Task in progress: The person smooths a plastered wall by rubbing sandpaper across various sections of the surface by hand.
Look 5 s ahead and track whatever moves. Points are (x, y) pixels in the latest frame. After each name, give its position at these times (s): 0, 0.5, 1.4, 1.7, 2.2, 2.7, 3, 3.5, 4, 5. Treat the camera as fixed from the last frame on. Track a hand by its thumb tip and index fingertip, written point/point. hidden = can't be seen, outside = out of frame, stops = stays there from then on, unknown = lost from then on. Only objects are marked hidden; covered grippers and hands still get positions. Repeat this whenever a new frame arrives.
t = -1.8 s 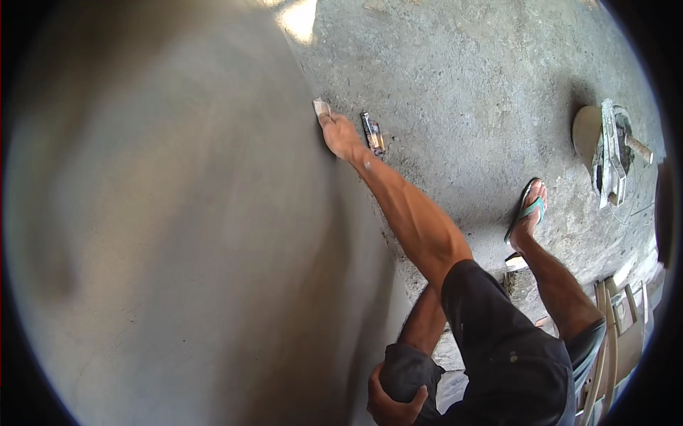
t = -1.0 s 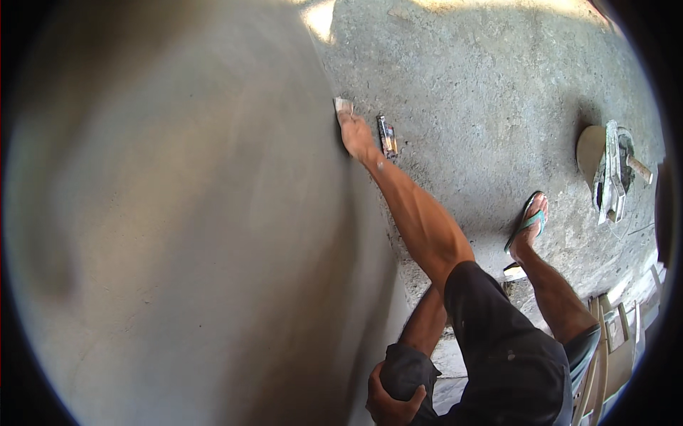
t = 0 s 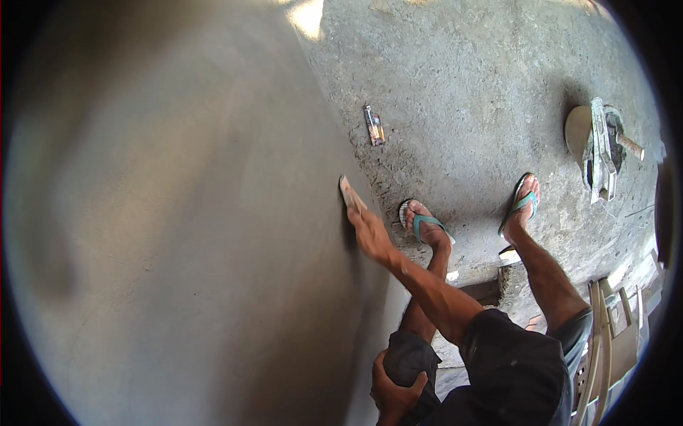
folded tan sandpaper: (350, 195) (349, 281) (311, 336) (314, 306) (320, 334) (345, 345) (406, 194) (386, 223) (388, 264) (382, 261)
left hand: (424, 372)/(388, 351) (429, 377)/(398, 358) (448, 379)/(421, 363) (453, 374)/(428, 357) (445, 377)/(415, 356) (446, 388)/(414, 371) (452, 386)/(424, 370) (430, 389)/(405, 373) (430, 388)/(404, 370) (437, 386)/(413, 370)
right hand: (353, 210)/(350, 191) (358, 289)/(355, 264) (318, 344)/(312, 309) (313, 340)/(307, 304) (321, 356)/(317, 323) (343, 366)/(342, 337) (406, 208)/(399, 210) (388, 242)/(383, 239) (390, 269)/(389, 250) (378, 296)/(377, 273)

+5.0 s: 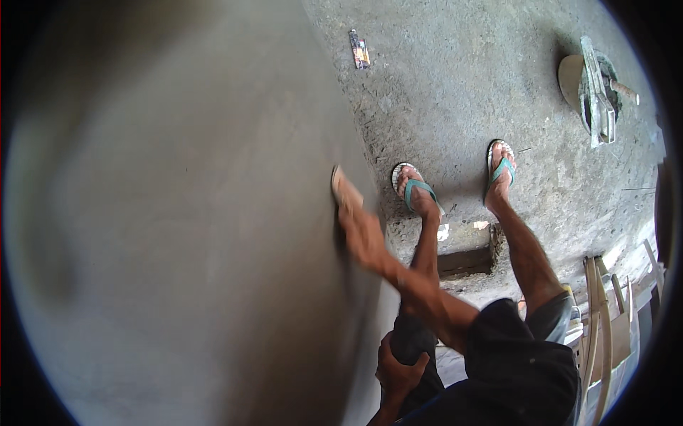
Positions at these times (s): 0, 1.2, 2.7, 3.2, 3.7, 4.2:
folded tan sandpaper: (345, 189) (358, 106) (296, 101) (295, 80) (266, 116) (402, 58)
left hand: (423, 353)/(393, 334) (426, 351)/(395, 331) (421, 349)/(389, 329) (425, 346)/(393, 327) (420, 347)/(389, 328) (419, 322)/(380, 300)
right hand: (342, 231)/(340, 204) (355, 116)/(355, 109) (294, 166)/(293, 129) (287, 120)/(290, 94) (269, 164)/(264, 127) (416, 66)/(410, 67)

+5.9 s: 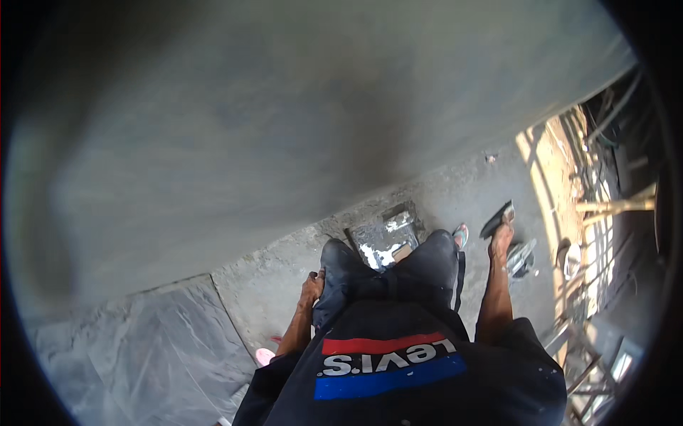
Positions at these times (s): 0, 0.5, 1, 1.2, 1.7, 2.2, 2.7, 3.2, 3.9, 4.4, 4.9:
folded tan sandpaper: (498, 218) (378, 272) (330, 214) (346, 208) (349, 212) (334, 213) (322, 214) (328, 219) (351, 214) (339, 212) (313, 212)
left hand: (328, 268)/(318, 268) (288, 281)/(278, 266) (269, 280)/(272, 251) (276, 267)/(277, 238) (276, 266)/(278, 237) (277, 264)/(278, 234) (277, 263)/(280, 232) (277, 267)/(280, 237) (277, 268)/(280, 240) (274, 269)/(276, 241) (273, 274)/(275, 246)
right hand: (509, 219)/(501, 218) (376, 273)/(377, 265) (322, 214)/(334, 213) (341, 207)/(347, 207) (343, 213)/(346, 211) (327, 214)/(333, 212) (317, 216)/(323, 213) (319, 219)/(323, 218) (339, 213)/(346, 210) (329, 212)/(336, 211) (307, 214)/(321, 210)

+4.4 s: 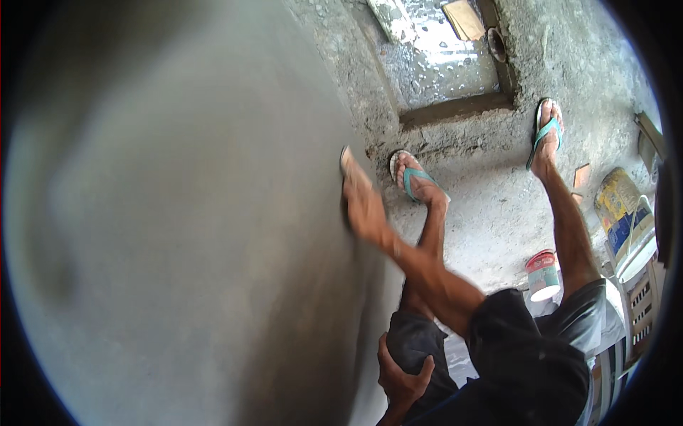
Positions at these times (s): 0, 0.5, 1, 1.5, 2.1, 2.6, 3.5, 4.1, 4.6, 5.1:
folded tan sandpaper: (352, 167) (324, 299) (328, 223) (323, 126) (340, 74) (461, 153) (310, 119) (321, 62) (285, 87) (276, 91)
left hand: (430, 357)/(384, 335) (437, 358)/(392, 336) (423, 358)/(378, 335) (419, 353)/(366, 330) (435, 348)/(381, 326) (468, 347)/(410, 326) (415, 338)/(352, 295) (421, 334)/(357, 294) (397, 332)/(343, 304) (405, 329)/(343, 286)
right hand: (349, 196)/(350, 173) (328, 315)/(323, 274) (333, 236)/(327, 204) (326, 145)/(320, 123) (343, 86)/(343, 90) (466, 169)/(451, 138) (310, 130)/(307, 109) (319, 72)/(317, 61) (284, 107)/(285, 91) (282, 99)/(277, 74)

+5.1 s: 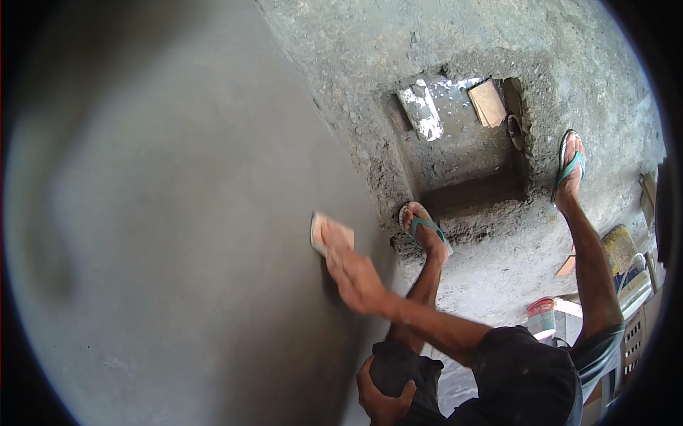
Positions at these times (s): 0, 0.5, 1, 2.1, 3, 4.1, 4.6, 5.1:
folded tan sandpaper: (331, 233) (321, 161) (332, 106) (339, 238) (316, 79) (260, 152) (238, 160) (220, 124)
left hand: (414, 390)/(376, 364) (414, 388)/(377, 363) (422, 386)/(384, 361) (460, 359)/(409, 343) (416, 363)/(373, 338) (402, 357)/(358, 335) stops
right hand: (337, 244)/(330, 214) (325, 183)/(321, 160) (331, 128)/(330, 117) (343, 273)/(338, 233) (315, 100)/(322, 97) (263, 185)/(251, 150) (242, 172)/(237, 133) (226, 167)/(213, 130)

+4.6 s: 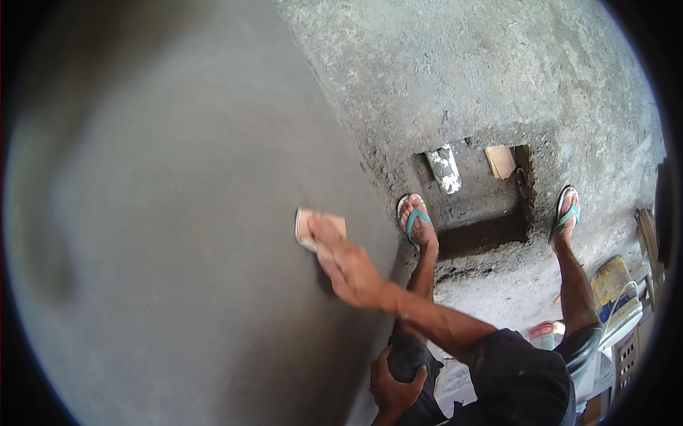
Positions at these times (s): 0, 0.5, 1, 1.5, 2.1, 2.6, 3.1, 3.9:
folded tan sandpaper: (319, 229) (307, 203) (322, 147) (346, 189) (352, 128) (422, 213) (424, 247) (318, 93)
left hand: (423, 366)/(392, 349) (425, 365)/(393, 348) (429, 364)/(397, 346) (435, 368)/(405, 351) (437, 368)/(406, 351) (432, 368)/(404, 351) (445, 365)/(407, 347) (412, 368)/(345, 325)
right hand: (324, 239)/(316, 206) (314, 237)/(301, 206) (322, 167)/(319, 145) (345, 221)/(344, 194) (357, 120)/(356, 129) (446, 195)/(422, 190) (433, 253)/(418, 235) (318, 105)/(317, 103)

